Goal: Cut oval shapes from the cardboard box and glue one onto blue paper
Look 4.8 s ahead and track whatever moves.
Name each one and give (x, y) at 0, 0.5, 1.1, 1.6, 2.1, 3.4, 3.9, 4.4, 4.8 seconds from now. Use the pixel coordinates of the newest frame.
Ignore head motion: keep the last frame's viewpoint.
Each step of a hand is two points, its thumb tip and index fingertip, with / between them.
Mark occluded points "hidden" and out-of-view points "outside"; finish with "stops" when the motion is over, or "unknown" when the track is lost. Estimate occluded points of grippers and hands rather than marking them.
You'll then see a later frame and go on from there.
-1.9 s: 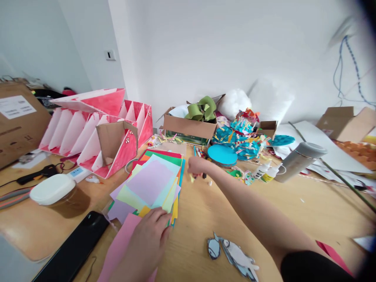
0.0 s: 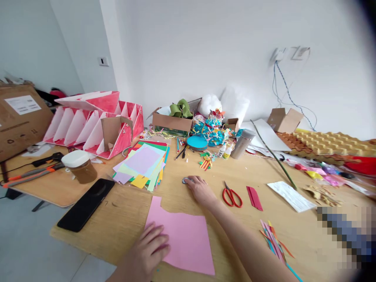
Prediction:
pink paper sheet: (182, 239) (183, 238) (165, 229) (149, 221) (172, 251) (194, 200) (195, 183) (194, 183) (198, 181)
white paper fish cutout: (187, 181) (197, 186) (197, 186) (197, 186) (197, 186) (197, 186) (197, 186) hidden hidden
left hand: (156, 255)/(171, 251) (153, 238)/(169, 237) unknown
right hand: (190, 186)/(184, 181) (200, 217)/(195, 208) (159, 221)/(165, 196) (168, 255)/(170, 234) (203, 253)/(203, 260) (239, 223)/(231, 214) (219, 192)/(216, 191) (208, 194)/(208, 189) (175, 178)/(177, 183)

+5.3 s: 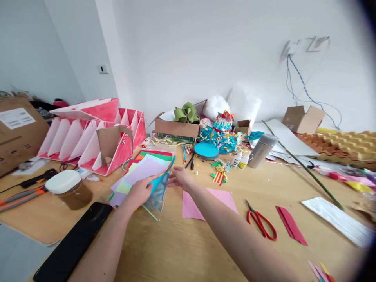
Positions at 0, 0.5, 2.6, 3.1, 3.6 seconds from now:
large blue paper sheet: (159, 184) (169, 173) (214, 248) (210, 270) (208, 271)
left hand: (151, 184)/(158, 176) (159, 181)/(153, 173) (161, 191)/(161, 188) (173, 222)/(178, 205) (182, 230)/(186, 218)
right hand: (168, 169)/(168, 170) (166, 166)/(165, 167) (257, 270)/(240, 255) outside/(252, 278) outside/(255, 280)

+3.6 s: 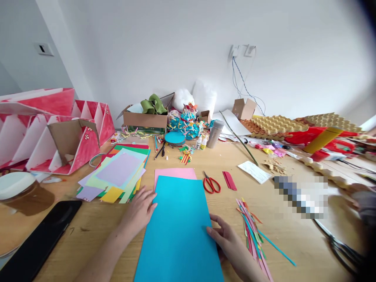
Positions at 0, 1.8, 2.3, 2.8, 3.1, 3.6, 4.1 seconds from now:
large blue paper sheet: (178, 229) (172, 206) stops
blue oval cutout: (175, 137) (175, 137) (172, 137) (173, 138) (171, 133) (162, 148) (149, 183)
left hand: (154, 202)/(157, 194) (151, 191)/(155, 178) unknown
right hand: (206, 225)/(204, 218) (197, 136)/(199, 133) (174, 143)/(174, 137) (174, 144)/(174, 141) (174, 139)/(174, 137) (176, 140)/(177, 150) (163, 180)/(166, 186)

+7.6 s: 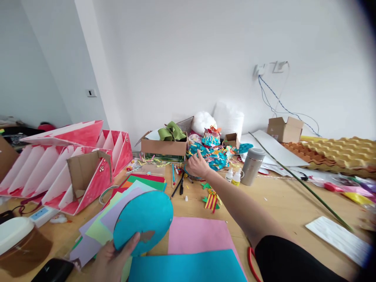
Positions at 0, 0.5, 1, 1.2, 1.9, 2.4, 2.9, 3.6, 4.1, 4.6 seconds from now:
blue oval cutout: (144, 222) (189, 174) (194, 171) stops
brown cardboard oval: (194, 170) (227, 155) (230, 185) (230, 217) (206, 265) (167, 271) (157, 263) outside outside outside
white glue bottle: (229, 175) (229, 175) (229, 175) (229, 175) (229, 175) (232, 170) (235, 165) outside outside outside
left hand: (138, 232)/(143, 231) (185, 169)/(186, 171) (192, 171)/(191, 174) (194, 174)/(195, 180) (193, 254)/(192, 233) (148, 266)/(153, 245) (141, 253)/(145, 251) outside/(158, 271) outside outside
right hand: (190, 164)/(189, 163) (248, 155)/(242, 153) (254, 194)/(246, 186) (268, 251)/(250, 226) outside/(221, 276) unknown

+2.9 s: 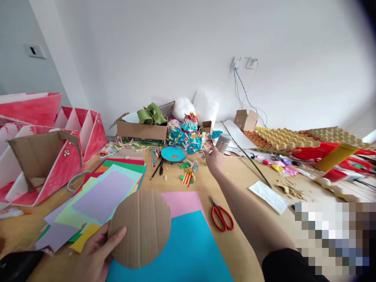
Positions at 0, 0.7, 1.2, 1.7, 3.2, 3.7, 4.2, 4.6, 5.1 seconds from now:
large blue paper sheet: (182, 251) (182, 251) (182, 251) (182, 251) outside outside stops
brown cardboard oval: (140, 228) (155, 247) outside outside outside outside outside outside outside
white glue bottle: (208, 147) outside outside outside outside outside outside outside outside
left hand: (125, 224)/(128, 223) (138, 255)/(141, 235) outside/(118, 261) (153, 279)/(153, 257) (181, 277)/(173, 246) outside outside outside outside
right hand: (205, 151)/(208, 151) outside/(240, 281) (259, 280)/(256, 266) outside outside outside outside outside outside

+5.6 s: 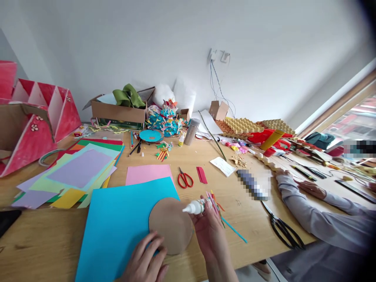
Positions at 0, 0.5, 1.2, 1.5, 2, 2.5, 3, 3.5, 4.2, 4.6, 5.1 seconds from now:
white glue bottle: (196, 208) (201, 209) (197, 209) (197, 208) (196, 205) (199, 207) (195, 206) (184, 196) (179, 194) (177, 192) (175, 192)
left hand: (161, 260)/(166, 252) (160, 261)/(167, 253) (160, 260)/(166, 253) (161, 258)/(167, 250) (165, 263)/(170, 251) (166, 263)/(170, 253) stops
right hand: (207, 201)/(204, 197) (205, 202)/(200, 204) (208, 206)/(206, 202) unknown

